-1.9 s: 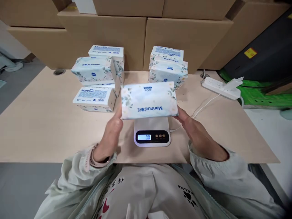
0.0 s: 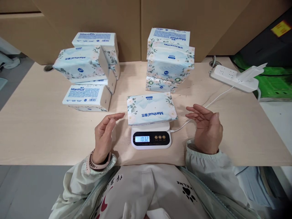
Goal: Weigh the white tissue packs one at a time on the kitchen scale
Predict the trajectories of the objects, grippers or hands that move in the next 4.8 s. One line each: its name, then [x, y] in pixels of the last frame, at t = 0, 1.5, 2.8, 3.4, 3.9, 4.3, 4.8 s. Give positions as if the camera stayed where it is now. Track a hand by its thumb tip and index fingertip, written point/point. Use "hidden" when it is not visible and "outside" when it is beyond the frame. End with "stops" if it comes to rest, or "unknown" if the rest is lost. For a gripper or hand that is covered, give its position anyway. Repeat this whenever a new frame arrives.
white floral tissue pack: [151, 109] [120, 79] [132, 66] stops
white floral tissue pack: [87, 97] [87, 97] [88, 100] [151, 103] stops
left hand: [114, 117]/[122, 115] [119, 102]/[111, 82] [48, 99]/[68, 101] [123, 115]/[131, 97] [108, 111]/[116, 100] [108, 110]/[118, 102] [109, 109]/[122, 105]
right hand: [220, 110]/[194, 107] [139, 83]/[133, 69] [83, 92]/[94, 97] [179, 112]/[171, 97] [211, 106]/[187, 111] [217, 105]/[188, 111] [216, 104]/[187, 110]

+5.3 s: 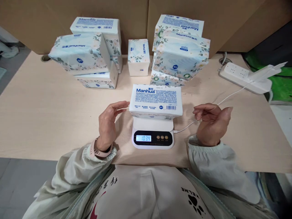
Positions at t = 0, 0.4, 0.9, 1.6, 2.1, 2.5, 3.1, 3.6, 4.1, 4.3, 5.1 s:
white floral tissue pack: [156, 102] [156, 102] [156, 102] [156, 102] [156, 102] [152, 102] [127, 33] [136, 36] stops
white floral tissue pack: [80, 54] [80, 54] [80, 54] [80, 54] [80, 54] [80, 54] [80, 54] [80, 54] [107, 64] [148, 93] [157, 104]
left hand: [111, 105]/[125, 103] [114, 107]/[126, 104] [117, 108]/[126, 104] [117, 108]/[125, 103] [119, 109]/[126, 100] [125, 109]/[132, 95] [132, 63]/[128, 62] [34, 48]/[52, 43] [64, 95]/[85, 72] [117, 125]/[120, 95] [107, 119]/[111, 102]
right hand: [240, 106]/[195, 109] [236, 106]/[196, 110] [220, 110]/[186, 113] [216, 110]/[183, 111] [209, 111]/[182, 109] [173, 114]/[170, 104] [144, 15]/[141, 19] [107, 24]/[111, 42] unknown

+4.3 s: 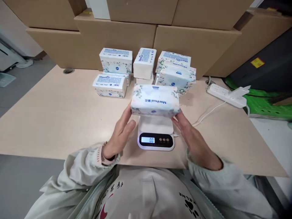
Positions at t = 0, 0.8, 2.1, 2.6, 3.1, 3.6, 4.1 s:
white floral tissue pack: [155, 100] [161, 109] stops
left hand: [134, 120]/[135, 100] [123, 118]/[125, 105] [117, 117]/[130, 109] [118, 116]/[130, 109] [118, 116]/[131, 109] [119, 116]/[132, 108] [133, 111]/[142, 103]
right hand: [185, 125]/[176, 103] [211, 120]/[193, 118] [196, 123]/[192, 124] [194, 124]/[191, 123] [196, 123]/[192, 124] [194, 123]/[189, 124] [182, 121]/[179, 115]

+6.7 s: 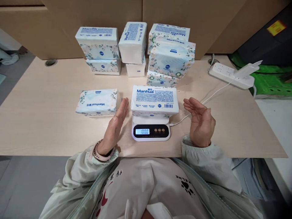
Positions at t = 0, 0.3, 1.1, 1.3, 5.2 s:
white floral tissue pack: [98, 42] [98, 42] [98, 42] [98, 42] outside

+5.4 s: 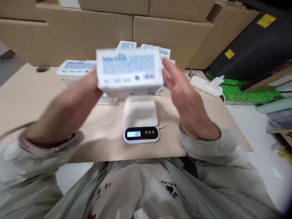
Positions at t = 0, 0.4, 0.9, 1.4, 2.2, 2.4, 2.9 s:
white floral tissue pack: [130, 72] [142, 105] stops
left hand: [98, 74]/[92, 46] [117, 103]/[124, 92] [101, 101]/[114, 94] [104, 103]/[117, 95] [105, 103]/[122, 97] stops
right hand: [168, 90]/[155, 59] [170, 113]/[169, 98] [184, 109]/[176, 101] [183, 109]/[174, 103] [178, 110]/[167, 107] [177, 110]/[166, 108] [174, 111]/[165, 106]

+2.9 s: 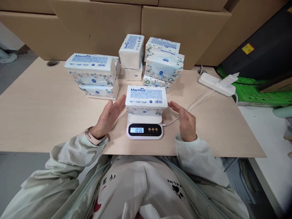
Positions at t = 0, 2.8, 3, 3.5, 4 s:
white floral tissue pack: [118, 65] [130, 24] [151, 90] [148, 100] [148, 100]
left hand: [112, 97]/[129, 93] [63, 56]/[89, 21] [127, 122]/[126, 93] [118, 117]/[121, 99] [117, 118]/[124, 100]
right hand: [180, 108]/[170, 102] [192, 66]/[168, 39] [182, 120]/[176, 100] [200, 111]/[187, 105] [198, 110]/[184, 106]

